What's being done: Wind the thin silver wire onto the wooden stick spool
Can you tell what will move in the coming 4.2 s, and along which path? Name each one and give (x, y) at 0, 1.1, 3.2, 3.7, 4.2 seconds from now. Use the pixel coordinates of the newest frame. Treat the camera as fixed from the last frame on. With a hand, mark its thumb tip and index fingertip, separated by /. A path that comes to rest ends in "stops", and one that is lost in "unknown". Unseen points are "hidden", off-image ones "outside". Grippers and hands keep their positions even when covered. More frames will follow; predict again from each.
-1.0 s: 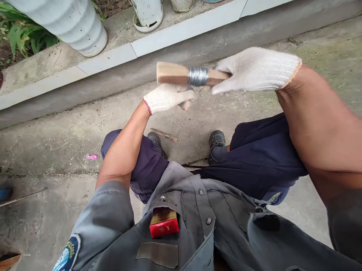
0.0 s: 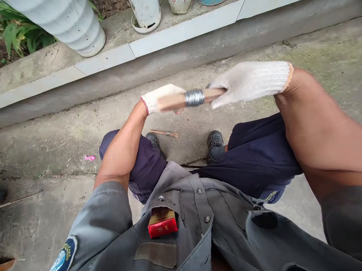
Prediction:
wooden stick spool with silver wire coil: (195, 98) (195, 118) hidden hidden hidden
right hand: (212, 108)/(218, 102) (216, 119)/(217, 115) unknown

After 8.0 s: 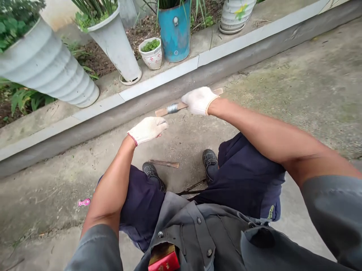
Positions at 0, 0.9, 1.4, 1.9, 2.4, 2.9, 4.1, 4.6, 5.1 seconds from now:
wooden stick spool with silver wire coil: (173, 108) (174, 103) (186, 126) (173, 112) (172, 99) (180, 139) (178, 122) (180, 109) hidden
left hand: (167, 126)/(162, 134) (173, 127)/(173, 133) (165, 128)/(164, 134) (166, 128)/(166, 133) (168, 128)/(166, 134) (166, 131)/(162, 138) (169, 126)/(166, 133) (172, 127)/(169, 134) (169, 128)/(166, 134)
right hand: (187, 112)/(189, 108) (184, 112)/(190, 109) (197, 118)/(197, 118) (180, 119)/(186, 117) (188, 103)/(187, 100) (191, 133)/(191, 133) (183, 126)/(186, 123) (197, 110)/(197, 108) unknown

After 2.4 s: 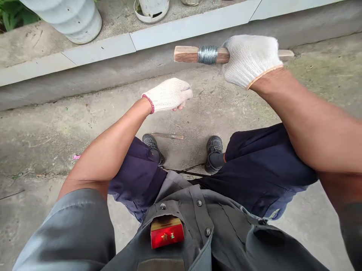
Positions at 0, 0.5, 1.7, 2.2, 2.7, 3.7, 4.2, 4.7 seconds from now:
wooden stick spool with silver wire coil: (208, 55) (199, 116) (208, 92) (211, 75) hidden hidden (215, 57) (207, 108)
left hand: (193, 97)/(188, 105) (189, 100)/(180, 109) (196, 95)/(188, 104) (201, 96)/(192, 105) (195, 98)/(187, 105) (194, 99)/(186, 108) (199, 98)/(194, 105) (200, 98)/(190, 104)
right hand: (229, 67)/(229, 62) (217, 111)/(216, 111) (213, 100)/(216, 97) (237, 82)/(236, 79) unknown

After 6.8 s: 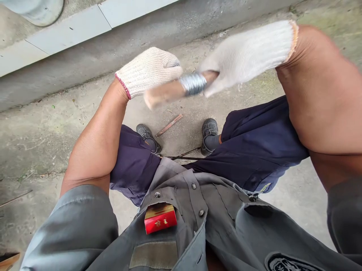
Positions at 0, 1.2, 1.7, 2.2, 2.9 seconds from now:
wooden stick spool with silver wire coil: (193, 84) (191, 55) (194, 71) (197, 85) (195, 90)
left hand: (183, 76)/(177, 88) (183, 75)/(178, 87) (187, 75)/(179, 90) (188, 78)/(181, 91) (180, 83)/(176, 93)
right hand: (203, 88)/(211, 78) (203, 78)/(210, 68) unknown

